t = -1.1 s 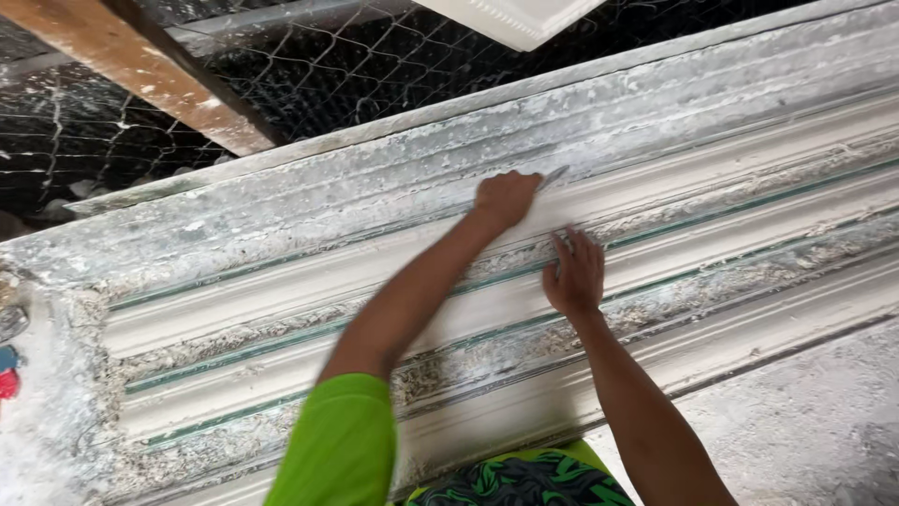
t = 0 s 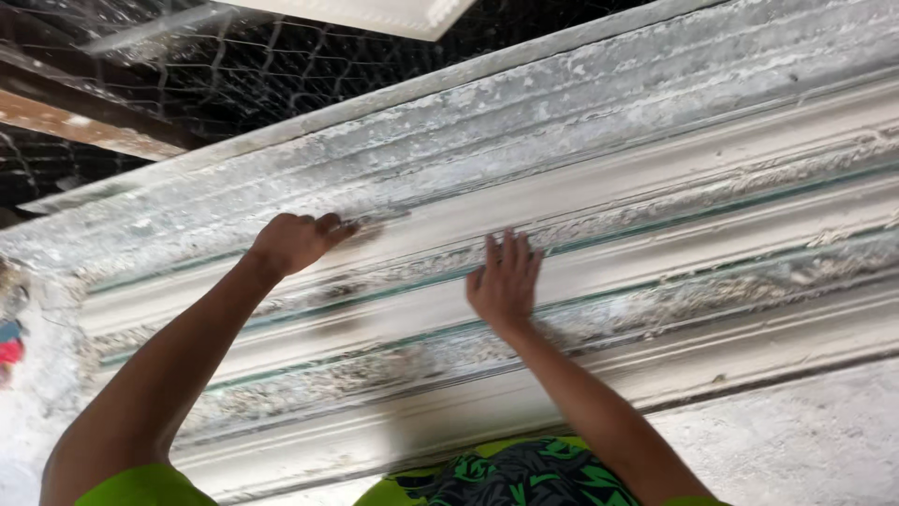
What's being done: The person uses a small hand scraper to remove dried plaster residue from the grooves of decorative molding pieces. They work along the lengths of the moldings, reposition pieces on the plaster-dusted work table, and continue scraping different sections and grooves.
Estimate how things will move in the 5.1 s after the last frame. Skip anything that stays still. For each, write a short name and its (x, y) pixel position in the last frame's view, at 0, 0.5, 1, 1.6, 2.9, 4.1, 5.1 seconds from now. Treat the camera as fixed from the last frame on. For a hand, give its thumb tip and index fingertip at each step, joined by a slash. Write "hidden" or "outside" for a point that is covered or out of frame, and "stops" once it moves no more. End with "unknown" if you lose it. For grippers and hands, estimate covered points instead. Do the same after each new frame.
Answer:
small metal hand scraper: (360, 225) (496, 175) (557, 151) (628, 127) (624, 148) (544, 160) (716, 126)
left hand: (332, 232)/(365, 216) (480, 188)/(488, 170) (538, 161)/(541, 143) (599, 142)/(611, 123) (598, 151)/(616, 138) (537, 171)/(522, 159) (682, 144)/(694, 130)
right hand: (480, 266)/(493, 234) (660, 214)/(669, 185) (688, 206)/(697, 172) (683, 205)/(692, 171) (675, 212)/(687, 176) (827, 169)/(851, 131) (895, 168)/(897, 137)

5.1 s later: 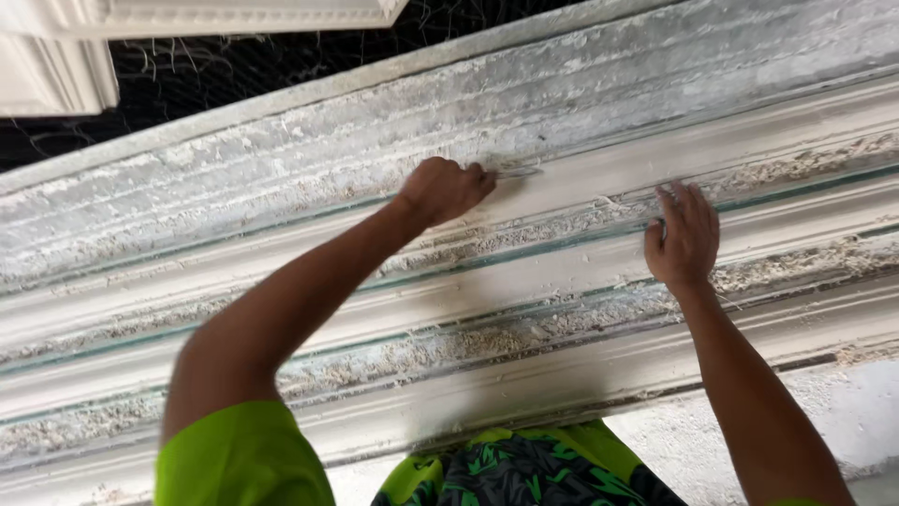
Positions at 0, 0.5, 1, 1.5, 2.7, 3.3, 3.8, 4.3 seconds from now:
small metal hand scraper: (506, 169) (546, 163) (585, 155) (415, 176) (742, 99) (620, 135) (576, 158) (557, 158)
left hand: (473, 186)/(488, 171) (507, 181)/(511, 171) (552, 173)/(554, 164) (414, 181)/(407, 164) (719, 121)/(722, 93) (583, 162)/(598, 140) (559, 179)/(576, 155) (534, 168)/(559, 151)
right hand: (659, 220)/(662, 190) (656, 221)/(659, 192) (653, 220)/(659, 191) (653, 221)/(659, 191) (630, 224)/(640, 196) (845, 155)/(865, 121) (831, 167)/(853, 131) (835, 167)/(858, 130)

